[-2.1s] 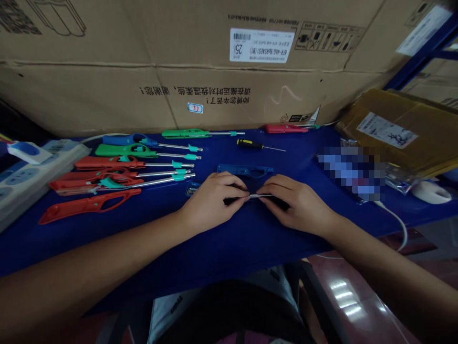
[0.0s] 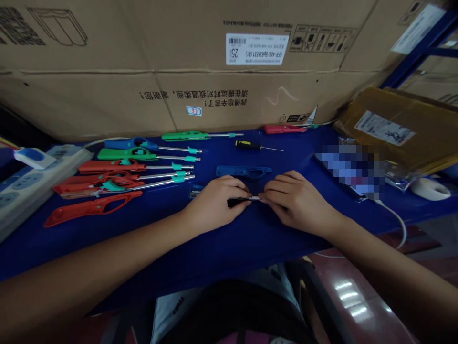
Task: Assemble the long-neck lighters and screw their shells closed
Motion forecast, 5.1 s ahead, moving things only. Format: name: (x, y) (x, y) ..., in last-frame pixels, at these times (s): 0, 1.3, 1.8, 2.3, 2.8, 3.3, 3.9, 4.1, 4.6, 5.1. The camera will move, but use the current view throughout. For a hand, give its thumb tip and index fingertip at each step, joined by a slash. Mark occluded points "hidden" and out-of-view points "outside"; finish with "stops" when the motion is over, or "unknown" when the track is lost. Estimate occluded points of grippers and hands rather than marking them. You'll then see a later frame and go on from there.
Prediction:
blue lighter body with metal neck: (250, 199) (233, 198) (233, 197) (232, 197) (232, 197) (233, 197) (234, 198) stops
left hand: (250, 201)/(256, 201) (227, 197)/(233, 196) (225, 196)/(231, 192) (221, 199)/(229, 192) (224, 199)/(229, 191) (227, 200)/(231, 191) stops
right hand: (265, 198)/(263, 203) (241, 196)/(236, 200) (244, 195)/(237, 201) (244, 195)/(238, 201) (244, 196)/(238, 201) (244, 197)/(237, 202) (246, 196)/(237, 202) (246, 197)/(238, 202) (250, 197)/(235, 202) (246, 196)/(237, 198)

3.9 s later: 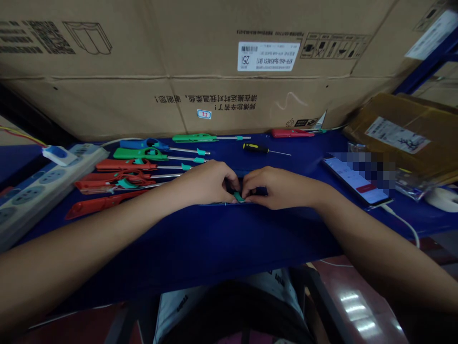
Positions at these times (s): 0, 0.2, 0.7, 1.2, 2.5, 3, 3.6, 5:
blue lighter shell half: (240, 176) (240, 176) (240, 176) (240, 176) (240, 176) (240, 176) (253, 170) (235, 196)
left hand: (233, 201)/(238, 193) (233, 201)/(237, 192) (235, 202)/(238, 193) (235, 201)/(238, 193) (235, 202)/(238, 194) (231, 185)/(231, 178) (238, 177)/(241, 169) (226, 204)/(231, 195)
right hand: (253, 199)/(243, 204) (253, 199)/(244, 204) (256, 200)/(242, 204) (253, 198)/(244, 200) (260, 202)/(264, 200) (263, 200)/(265, 200) (264, 179)/(257, 168) (251, 205)/(239, 190)

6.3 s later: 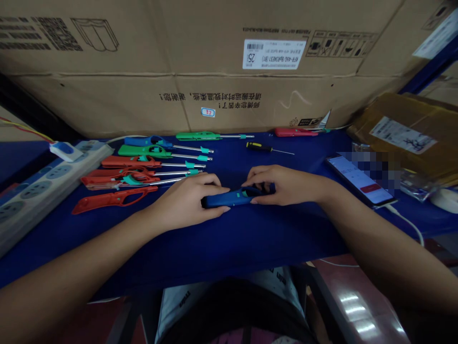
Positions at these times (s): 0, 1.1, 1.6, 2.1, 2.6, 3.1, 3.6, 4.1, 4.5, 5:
blue lighter shell half: (239, 196) (238, 194) (240, 191) (239, 192) (240, 192) (239, 196) (237, 195) (235, 194) (235, 178) (254, 164)
left hand: (225, 208)/(233, 195) (224, 202)/(225, 193) (225, 199)/(228, 192) (223, 199)/(227, 196) (217, 199)/(222, 196) (228, 204)/(228, 197) (227, 204)/(224, 203) (225, 203)/(232, 191) (225, 204)/(230, 171) (220, 202)/(222, 193)
right hand: (252, 202)/(240, 194) (250, 201)/(239, 193) (255, 199)/(245, 195) (254, 197)/(252, 200) (255, 199)/(251, 199) (251, 203)/(247, 204) (246, 203)/(237, 196) (248, 198)/(247, 198) (253, 173)/(248, 173) (246, 180)/(245, 182)

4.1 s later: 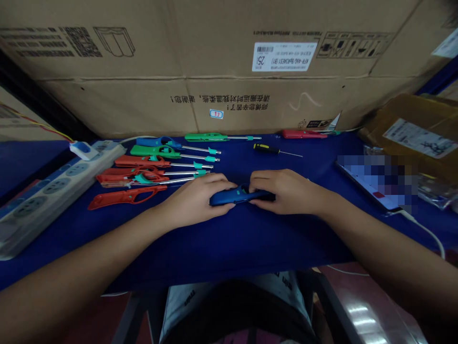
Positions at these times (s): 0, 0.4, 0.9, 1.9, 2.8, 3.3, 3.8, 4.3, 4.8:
blue lighter body with metal neck: (243, 200) (247, 199) (245, 196) (236, 194) (257, 196) (259, 191) stops
blue lighter shell half: (242, 195) (242, 178) (261, 165) stops
left hand: (232, 203)/(239, 191) (232, 205)/(237, 172) (227, 203)/(230, 194) (215, 198)/(228, 200) (244, 197)/(251, 195) (247, 195)/(255, 189) (259, 191)/(261, 192) stops
right hand: (255, 199)/(254, 199) (262, 175)/(256, 174) (254, 181)/(253, 183) (242, 192)/(243, 192) (273, 198)/(273, 196) (273, 192)/(271, 193) (268, 189)/(268, 197) (266, 188)/(273, 197) (267, 189)/(264, 193)

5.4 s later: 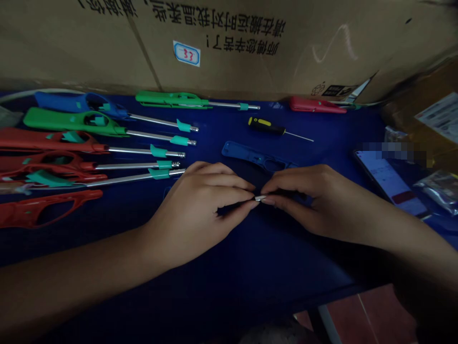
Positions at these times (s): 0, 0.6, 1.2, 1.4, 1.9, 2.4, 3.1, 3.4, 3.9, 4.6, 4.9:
blue lighter body with metal neck: (258, 199) (256, 201) (256, 202) (257, 204) (256, 204) (257, 203) (257, 210) stops
left hand: (254, 201)/(259, 204) (256, 204)/(259, 205) (255, 203)/(260, 208) (253, 208)/(262, 208) (252, 205)/(264, 205) (255, 205)/(266, 209) (251, 212)/(265, 208) (253, 214)/(268, 212) (252, 212)/(270, 209) (253, 209)/(266, 205) (253, 213)/(265, 209)
right hand: (267, 200)/(263, 206) (266, 204)/(260, 206) (270, 203)/(263, 205) (270, 204)/(264, 207) (271, 202)/(267, 209) (264, 206)/(261, 206) (265, 206)/(268, 216) (265, 211)/(267, 217) (265, 213)/(266, 218) (267, 211)/(266, 220) (266, 209)/(263, 217)

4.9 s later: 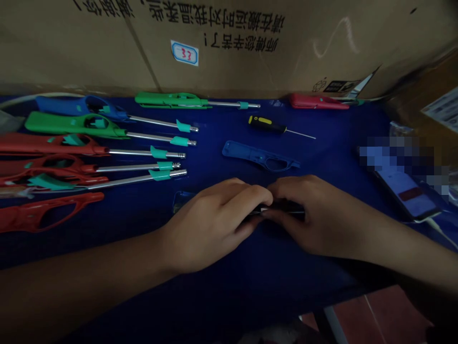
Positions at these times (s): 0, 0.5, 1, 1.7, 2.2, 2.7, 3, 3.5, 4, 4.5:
blue lighter body with metal neck: (260, 209) (263, 207) (264, 204) (266, 203) (267, 204) (265, 205) (263, 203) (267, 203) stops
left hand: (256, 213)/(268, 209) (255, 211)/(265, 205) (261, 208)/(263, 202) (261, 209)/(267, 204) (262, 211)/(266, 207) (261, 212)/(263, 212) (260, 207)/(266, 208) (264, 207)/(267, 212) stops
right hand: (268, 209)/(265, 217) (274, 210)/(268, 206) (280, 205)/(271, 210) (278, 213)/(271, 211) (277, 211)/(276, 218) (276, 209)/(270, 216) (277, 206)/(274, 212) (278, 205)/(275, 219) (275, 207)/(281, 226) (280, 204)/(272, 209)

